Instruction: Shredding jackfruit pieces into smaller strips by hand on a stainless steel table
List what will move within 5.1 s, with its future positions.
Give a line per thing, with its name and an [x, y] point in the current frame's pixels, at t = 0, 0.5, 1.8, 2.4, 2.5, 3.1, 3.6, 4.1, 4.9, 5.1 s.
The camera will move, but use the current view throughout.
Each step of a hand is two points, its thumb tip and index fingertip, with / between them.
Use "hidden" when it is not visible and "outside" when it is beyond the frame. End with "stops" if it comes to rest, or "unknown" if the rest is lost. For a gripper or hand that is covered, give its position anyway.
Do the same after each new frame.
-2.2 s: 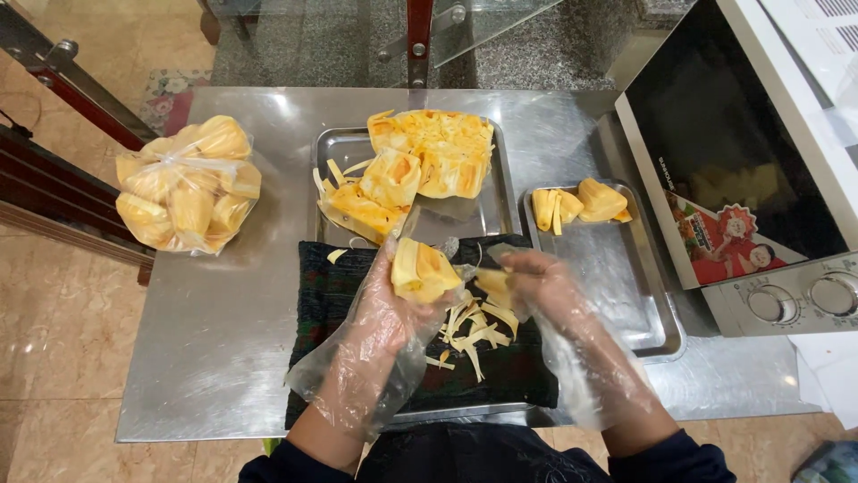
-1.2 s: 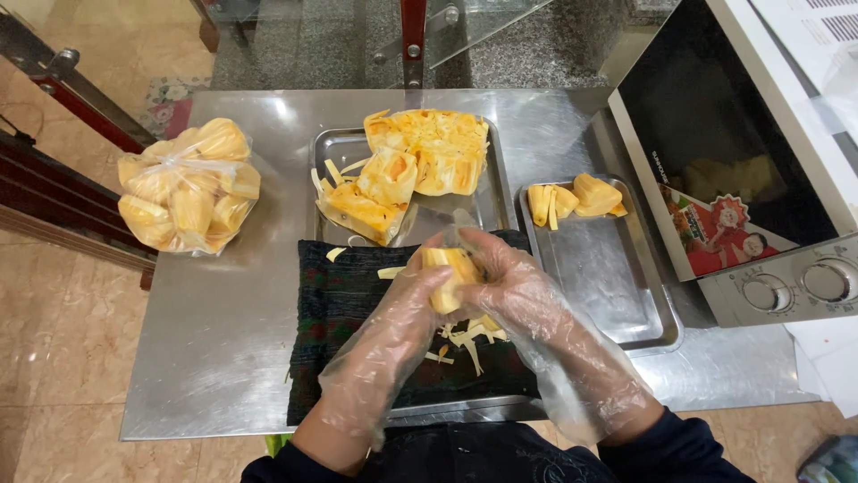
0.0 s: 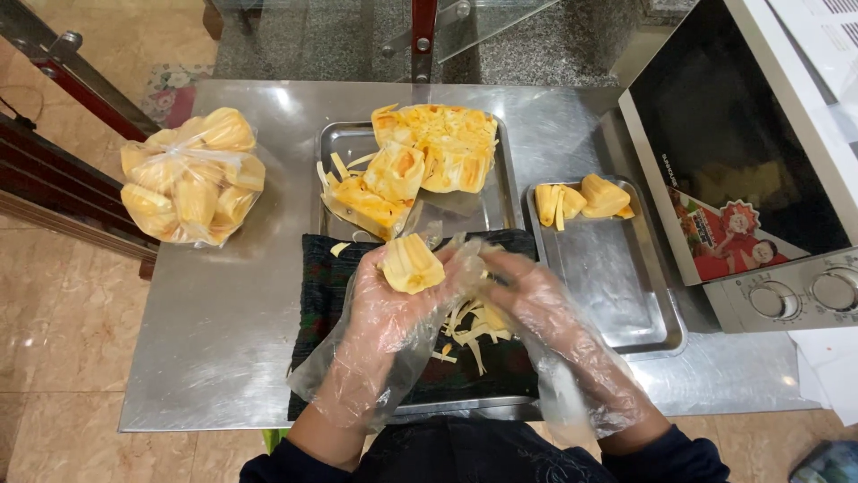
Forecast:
plump yellow jackfruit pod: [420, 263] [435, 245] [467, 262] [476, 271] [475, 269] [473, 286] [485, 291] [466, 293] [445, 287] [444, 287]
slender yellow jackfruit pod: [398, 267] [416, 251] [426, 281] [442, 273] [437, 271] [415, 285] [386, 274] [428, 290] [415, 283] [414, 282]
left hand: [393, 245]/[424, 238] [407, 233]/[429, 222] [427, 274]/[440, 264] [429, 284]/[449, 233] [428, 289]/[448, 233] [411, 315]/[442, 250] [407, 304]/[401, 238] [442, 309]/[437, 247] [432, 297]/[411, 242] [431, 294]/[410, 240]
right hand: [472, 290]/[470, 253] [451, 263]/[449, 241] [479, 281]/[496, 275] [496, 269]/[467, 262] [498, 276]/[466, 264] [495, 297]/[483, 300] [515, 296]/[486, 301] [468, 270]/[461, 305] [458, 309]/[450, 282] [459, 308]/[446, 280]

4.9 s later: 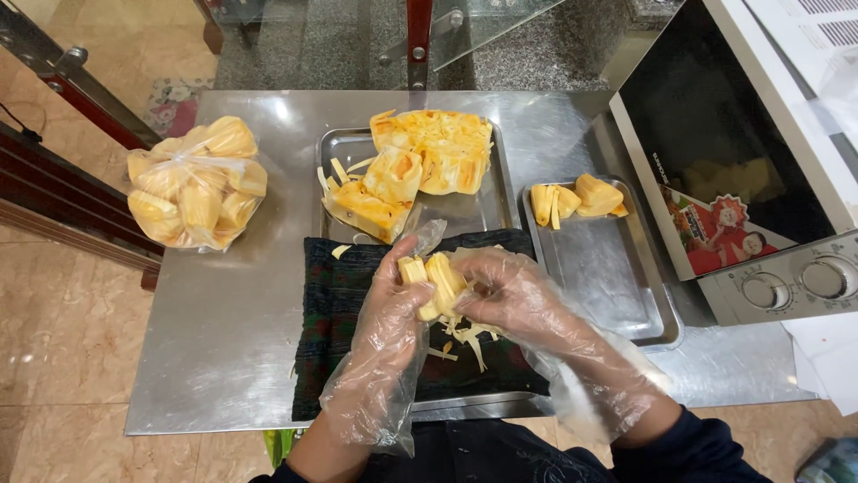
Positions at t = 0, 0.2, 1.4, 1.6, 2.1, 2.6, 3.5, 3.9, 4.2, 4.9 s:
plump yellow jackfruit pod: [445, 280] [444, 281] [438, 283] [441, 284] [461, 288] [457, 301] [462, 289] [448, 289] [411, 267] [391, 272]
slender yellow jackfruit pod: [416, 279] [415, 278] [411, 292] [415, 292] [433, 277] [447, 314] [444, 291] [421, 276] [389, 281] [368, 286]
thin yellow jackfruit strip: hidden hidden hidden hidden hidden hidden hidden [479, 292] [480, 285] [522, 240]
left hand: [432, 291]/[411, 240] [431, 288]/[410, 238] [417, 272]/[435, 253] [419, 274]/[437, 252] [449, 302]/[435, 244] [466, 316]/[468, 264] [460, 310]/[448, 241] [442, 286]/[416, 232] [387, 260]/[384, 242] [361, 260]/[381, 241]
right hand: [457, 300]/[450, 274] [459, 299]/[445, 273] [478, 283]/[464, 257] [493, 281]/[482, 259] [477, 285]/[471, 271] [474, 296]/[478, 290] [479, 301]/[485, 302] [472, 300]/[490, 294] [505, 293]/[513, 287] [550, 247]/[558, 232]

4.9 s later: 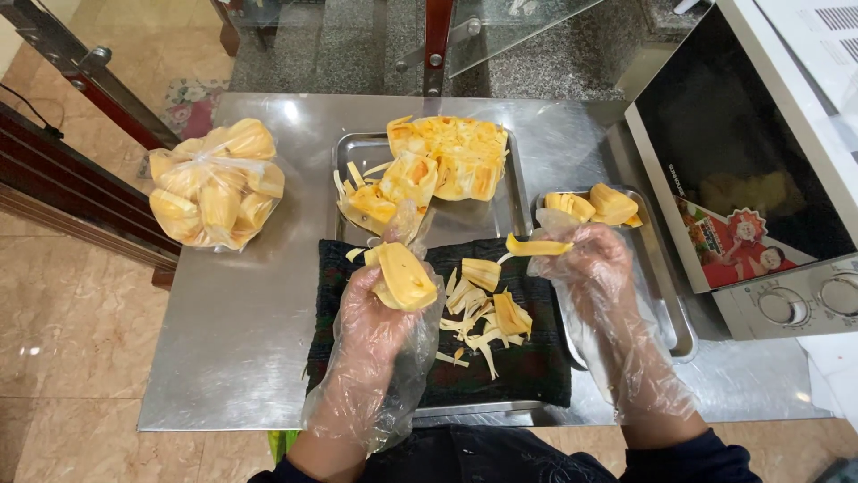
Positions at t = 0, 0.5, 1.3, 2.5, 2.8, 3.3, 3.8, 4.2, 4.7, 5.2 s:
plump yellow jackfruit pod: [406, 275] [412, 289] [397, 268] [394, 271] [391, 275] [425, 274] [445, 270] [474, 250] [548, 233] [649, 234]
slender yellow jackfruit pod: [383, 288] [385, 261] [384, 286] [379, 286] [376, 289] [405, 284] [421, 277] [447, 261] [432, 261] [435, 271]
thin yellow jackfruit strip: [538, 247] [549, 240] [598, 182] [542, 200] [565, 199] [574, 205] [583, 210] stops
left hand: [377, 262]/[397, 244] [386, 267]/[414, 236] [373, 260]/[391, 250] [368, 264]/[386, 255] [364, 269]/[381, 259] [397, 263]/[413, 255] [417, 252]/[431, 246] [451, 238]/[446, 224] [430, 247]/[441, 224] [430, 254]/[444, 240]
right hand: [565, 254]/[573, 240] [576, 238]/[583, 224] [620, 168]/[631, 167] [560, 188]/[565, 178] [574, 188]/[572, 183] [569, 206]/[575, 185] [587, 179]/[592, 154] [475, 273]/[463, 236] [568, 235]/[544, 211] [649, 245]/[650, 234]

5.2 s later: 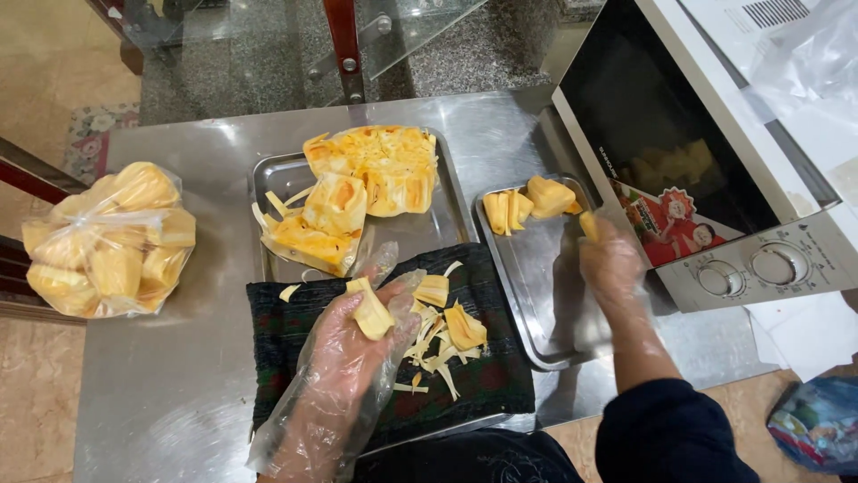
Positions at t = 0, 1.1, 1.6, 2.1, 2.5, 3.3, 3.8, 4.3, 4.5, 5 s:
plump yellow jackfruit pod: [589, 225] [577, 241] stops
slender yellow jackfruit pod: [370, 310] [382, 293] [384, 302] [356, 321] [340, 339] [352, 327] [370, 318] [366, 340] [370, 349] [338, 365]
bunch of pale jackfruit fibres: hidden hidden hidden hidden hidden hidden [396, 305] [413, 281] [420, 282] [432, 255]
left hand: [360, 295]/[376, 273] [363, 271]/[375, 247] [346, 293]/[370, 261] [334, 313]/[353, 288] [325, 345]/[314, 313] [344, 328]/[323, 298] [348, 300]/[355, 280] [354, 301]/[383, 318] [359, 313]/[380, 332] [342, 332]/[364, 349]
right hand: [589, 240]/[589, 226] [408, 320]/[402, 282] [413, 325]/[403, 297] [395, 346]/[372, 317] [375, 350]/[356, 332] [387, 343]/[369, 326] [423, 305]/[410, 286] [436, 273]/[418, 251] [450, 266]/[433, 248] [451, 261]/[454, 251]

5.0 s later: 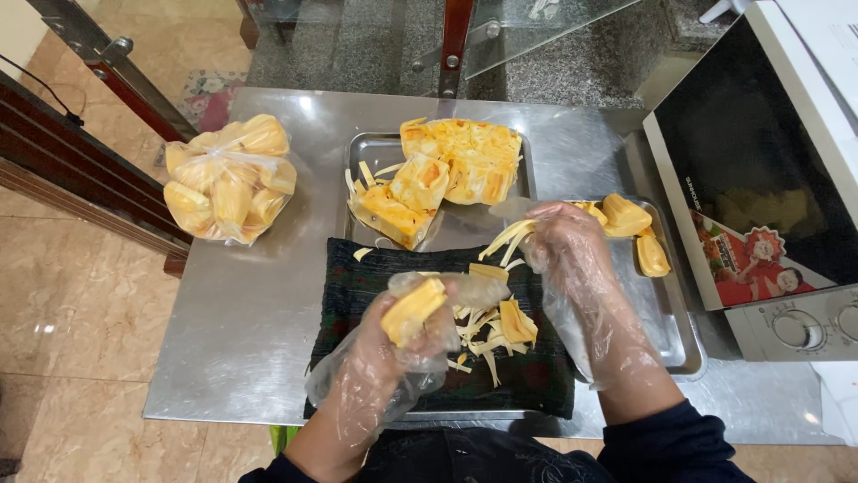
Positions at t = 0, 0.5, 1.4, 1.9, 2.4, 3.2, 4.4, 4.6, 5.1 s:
slender yellow jackfruit pod: [413, 310] [391, 272] [433, 292] [442, 286] [446, 284] [504, 278] [642, 265] [631, 254] [631, 257]
bunch of pale jackfruit fibres: [509, 237] [466, 281] [484, 305] stops
left hand: [422, 282]/[438, 302] [372, 253]/[399, 240] [420, 279]/[435, 275] [426, 272]/[440, 269] [428, 269]/[445, 269] [433, 266]/[472, 240] [395, 256]/[403, 194] [389, 253]/[388, 198] [346, 257]/[338, 216]
right hand: [526, 247]/[531, 237] [476, 298]/[467, 295] [519, 313]/[515, 293] [495, 349]/[496, 348] [582, 299]/[589, 223] [513, 298]/[510, 249] [629, 282]/[655, 253] [604, 273]/[637, 249] [646, 261]/[679, 234]

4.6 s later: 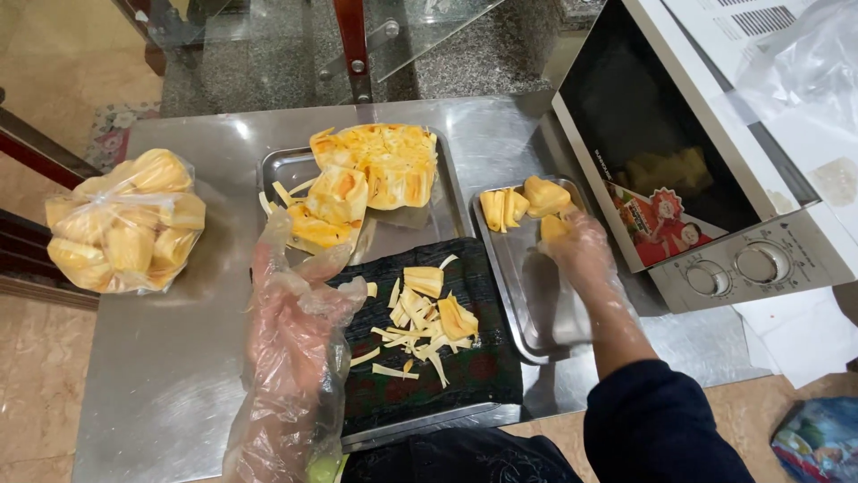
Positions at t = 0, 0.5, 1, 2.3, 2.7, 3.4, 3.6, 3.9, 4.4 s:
yellow jackfruit pod with pale fibres: [457, 319] [457, 319] [454, 319] [393, 301] [378, 300] [373, 311] [374, 313] [377, 314] [382, 329]
pale jackfruit strip: hidden hidden hidden hidden hidden hidden hidden [380, 302] [405, 287]
left hand: [277, 281]/[273, 223] [243, 291]/[227, 249] [216, 300]/[239, 299] [377, 296]/[370, 286] [364, 290]/[357, 284] [365, 306]/[352, 290] [368, 308]/[355, 290] [370, 313]/[360, 295] [362, 318]/[362, 298]
right hand: [532, 254]/[559, 225] [561, 237]/[586, 206] [447, 344]/[450, 312] [419, 300]/[424, 259] [408, 312]/[397, 293] [400, 325]/[388, 315] [398, 324]/[376, 311] [407, 325]/[394, 317] [435, 296]/[423, 284]

